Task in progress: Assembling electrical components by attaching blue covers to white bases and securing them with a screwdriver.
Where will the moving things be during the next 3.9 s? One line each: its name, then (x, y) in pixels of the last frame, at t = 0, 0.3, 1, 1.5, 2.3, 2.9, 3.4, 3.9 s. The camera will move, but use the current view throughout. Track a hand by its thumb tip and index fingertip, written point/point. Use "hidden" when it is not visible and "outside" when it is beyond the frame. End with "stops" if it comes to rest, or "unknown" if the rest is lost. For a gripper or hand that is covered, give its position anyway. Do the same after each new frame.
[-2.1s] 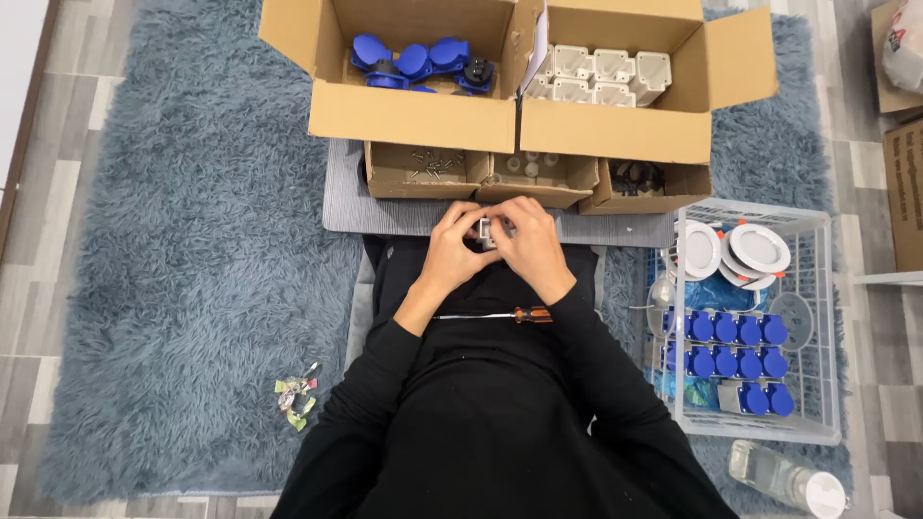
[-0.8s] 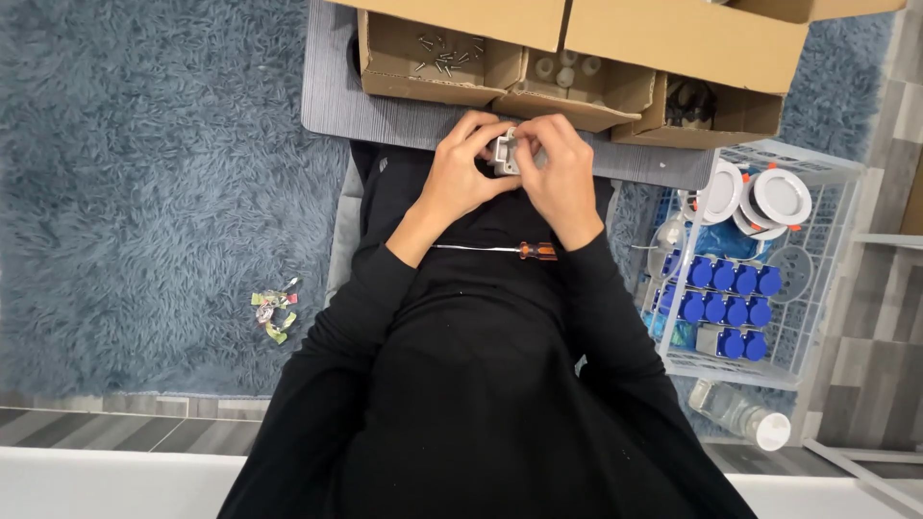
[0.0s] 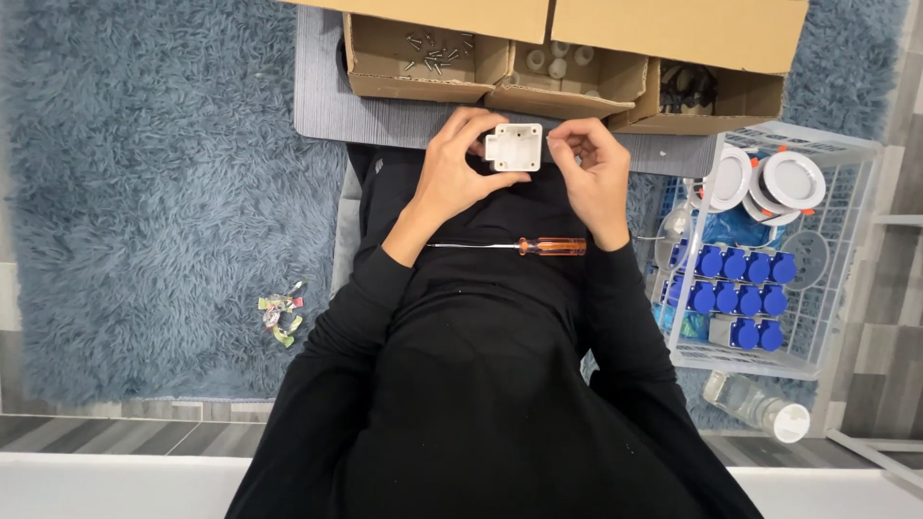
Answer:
right hand: (553, 138)/(552, 133) (561, 139)/(561, 134) (550, 151)/(552, 143) (526, 142)/(521, 136) (521, 125)/(513, 123) stops

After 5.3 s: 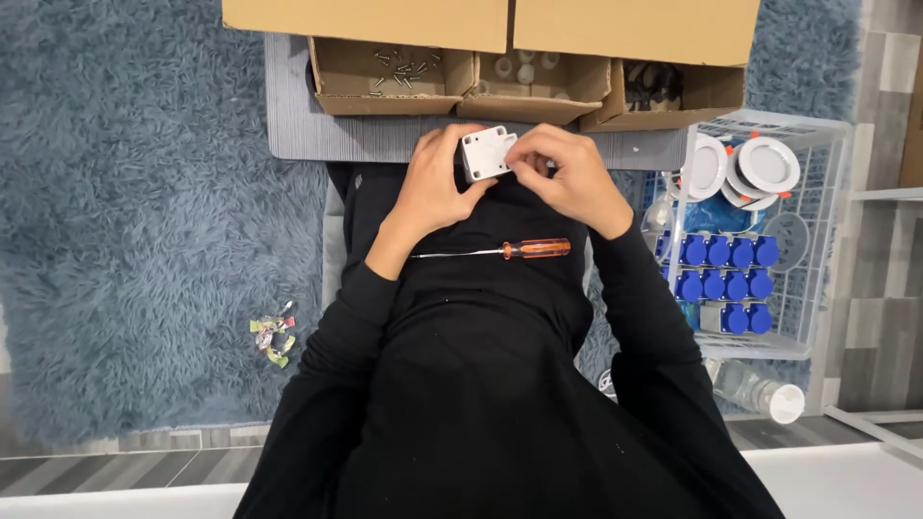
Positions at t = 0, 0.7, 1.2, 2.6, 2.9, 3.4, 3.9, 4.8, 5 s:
white plastic socket base: (486, 153) (483, 148) (482, 150) (483, 148) (483, 151) (483, 182) (493, 184) (494, 200) (488, 212)
left hand: (491, 184)/(481, 132) (487, 181)/(478, 128) (486, 181)/(479, 128) (486, 179)/(480, 124) (488, 181)/(482, 125) (489, 184)/(479, 145) (493, 213)/(492, 179) (479, 212)/(487, 156) (474, 209)/(488, 174)
right hand: (519, 161)/(508, 162) (509, 161)/(500, 163) (507, 164)/(504, 164) (510, 157)/(503, 162) (516, 153)/(507, 155) (533, 137)/(523, 136) (535, 173)/(510, 152) (503, 230)/(512, 177) (504, 240)/(508, 187)

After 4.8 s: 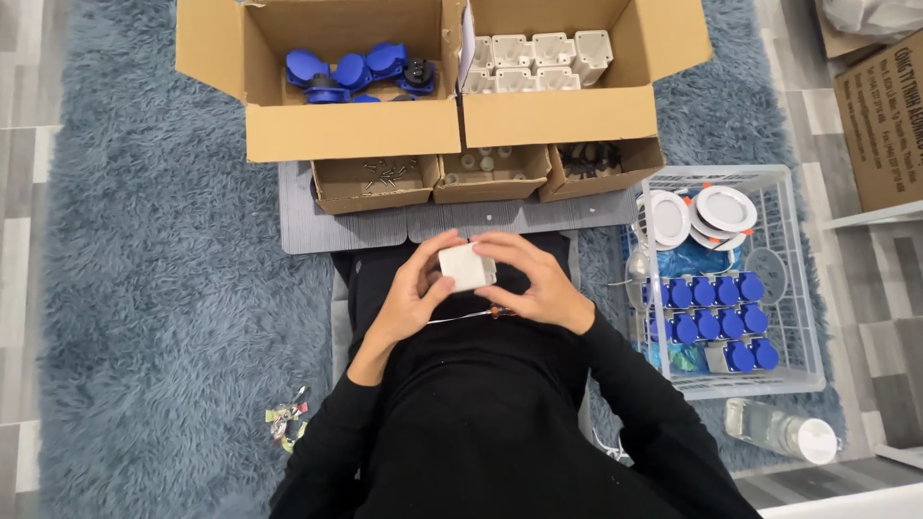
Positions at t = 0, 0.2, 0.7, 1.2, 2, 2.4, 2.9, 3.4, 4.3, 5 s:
white plastic socket base: (466, 267) (463, 277) (476, 269) (481, 264) (482, 250) (615, 50) (594, 74) stops
white socket with blue cover: (733, 356) (733, 356) (733, 356) (733, 356) (733, 356) hidden hidden hidden (758, 357) (620, 240)
left hand: (457, 279)/(457, 234) (452, 277)/(461, 248) (467, 293)/(449, 224) (478, 302)/(471, 248) (476, 284)/(469, 250) (461, 285)/(462, 263) (476, 309)/(480, 289) (482, 308)/(485, 289) (516, 323)/(521, 307) (499, 272)/(500, 238)
right hand: (477, 291)/(474, 245) (479, 299)/(473, 253) (488, 298)/(482, 241) (495, 278)/(483, 223) (492, 279)/(484, 233) (615, 75)/(609, 29) (632, 75)/(582, 72) (651, 58)/(644, 44) (734, 367)/(760, 356) (599, 258)/(627, 225)

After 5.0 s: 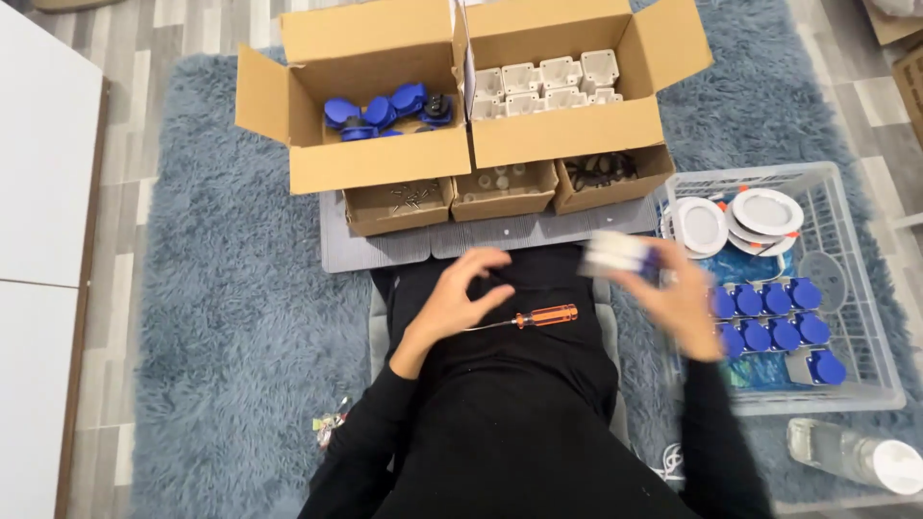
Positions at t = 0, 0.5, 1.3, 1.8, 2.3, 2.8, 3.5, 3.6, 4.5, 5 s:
white socket with blue cover: (623, 258) (445, 244) (457, 240) (455, 241) (459, 242) stops
orange-handled screwdriver: (524, 320) (524, 320) (524, 320) (524, 320) (524, 320) (524, 320) (524, 320) (524, 320) (517, 324) (573, 280)
left hand: (511, 292)/(510, 259) (453, 254)/(445, 236) (453, 241)/(458, 229) (471, 242)/(450, 224) (470, 238)/(447, 237) (449, 245)/(453, 234) (463, 227)/(461, 215) (470, 210)/(468, 206) (483, 255)/(468, 240) (480, 264)/(467, 244)
right hand: (612, 275)/(639, 242) (481, 259)/(489, 226) (502, 250)/(512, 225) (462, 260)/(467, 220) (465, 262)/(469, 222) (465, 261)/(469, 219) (463, 262)/(469, 221) (462, 261)/(469, 222) (533, 336)/(529, 316) (606, 281)/(599, 272)

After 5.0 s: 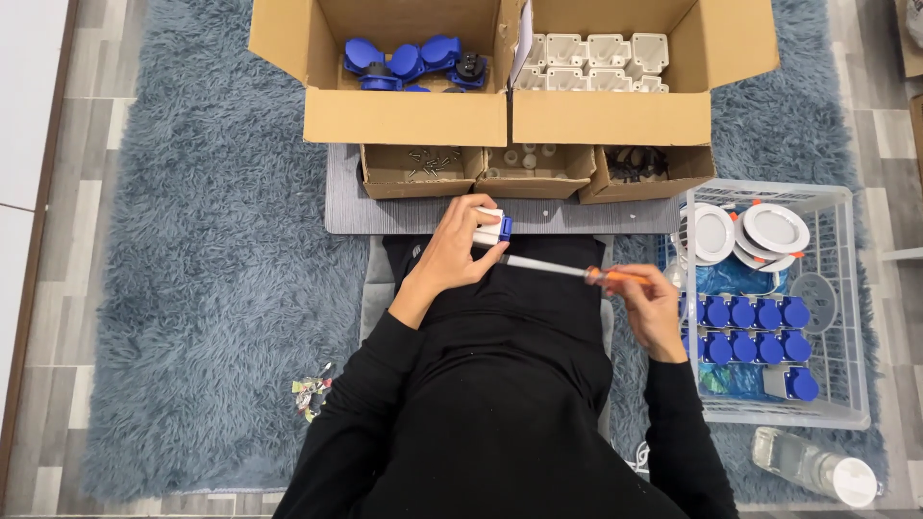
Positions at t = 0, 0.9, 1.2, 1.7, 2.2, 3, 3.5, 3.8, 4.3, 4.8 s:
right hand: (627, 278)/(620, 268) (642, 266)/(633, 259) (640, 267)/(632, 260) (639, 267)/(632, 260) (622, 275)/(626, 261) (637, 256)/(615, 257) (624, 268)/(620, 249) (633, 263)/(633, 247) (636, 259)/(629, 246) (641, 256)/(630, 252)

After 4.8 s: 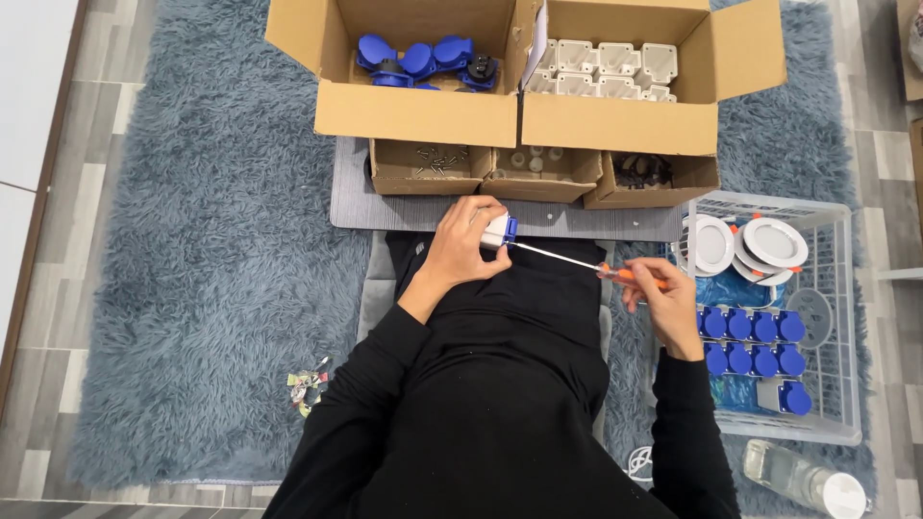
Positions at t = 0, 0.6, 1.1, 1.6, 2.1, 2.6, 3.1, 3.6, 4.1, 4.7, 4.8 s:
orange-handled screwdriver: (597, 268) (597, 268) (598, 265) (601, 266) (610, 267) (613, 262) (607, 250) (604, 255) (600, 261) (593, 264) (592, 265)
small metal screw: hidden hidden (514, 237) (514, 237) (523, 236) (445, 161) hidden hidden hidden hidden hidden
left hand: (503, 247)/(505, 212) (506, 245)/(506, 212) (505, 239)/(514, 212) (509, 236)/(512, 234) (515, 231)/(521, 230) (442, 162)/(440, 163) (509, 251)/(505, 201) (505, 243)/(519, 208) (515, 253)/(514, 232) (511, 238)/(511, 235) (510, 239)/(512, 235)
right hand: (640, 265)/(629, 260) (638, 266)/(633, 257) (642, 268)/(627, 261) (633, 280)/(632, 266) (644, 281)/(643, 267) (650, 281)/(648, 266) (656, 270)/(648, 254) (661, 262)/(647, 253) (657, 264)/(644, 258) (635, 269)/(627, 254) (640, 260)/(617, 266)

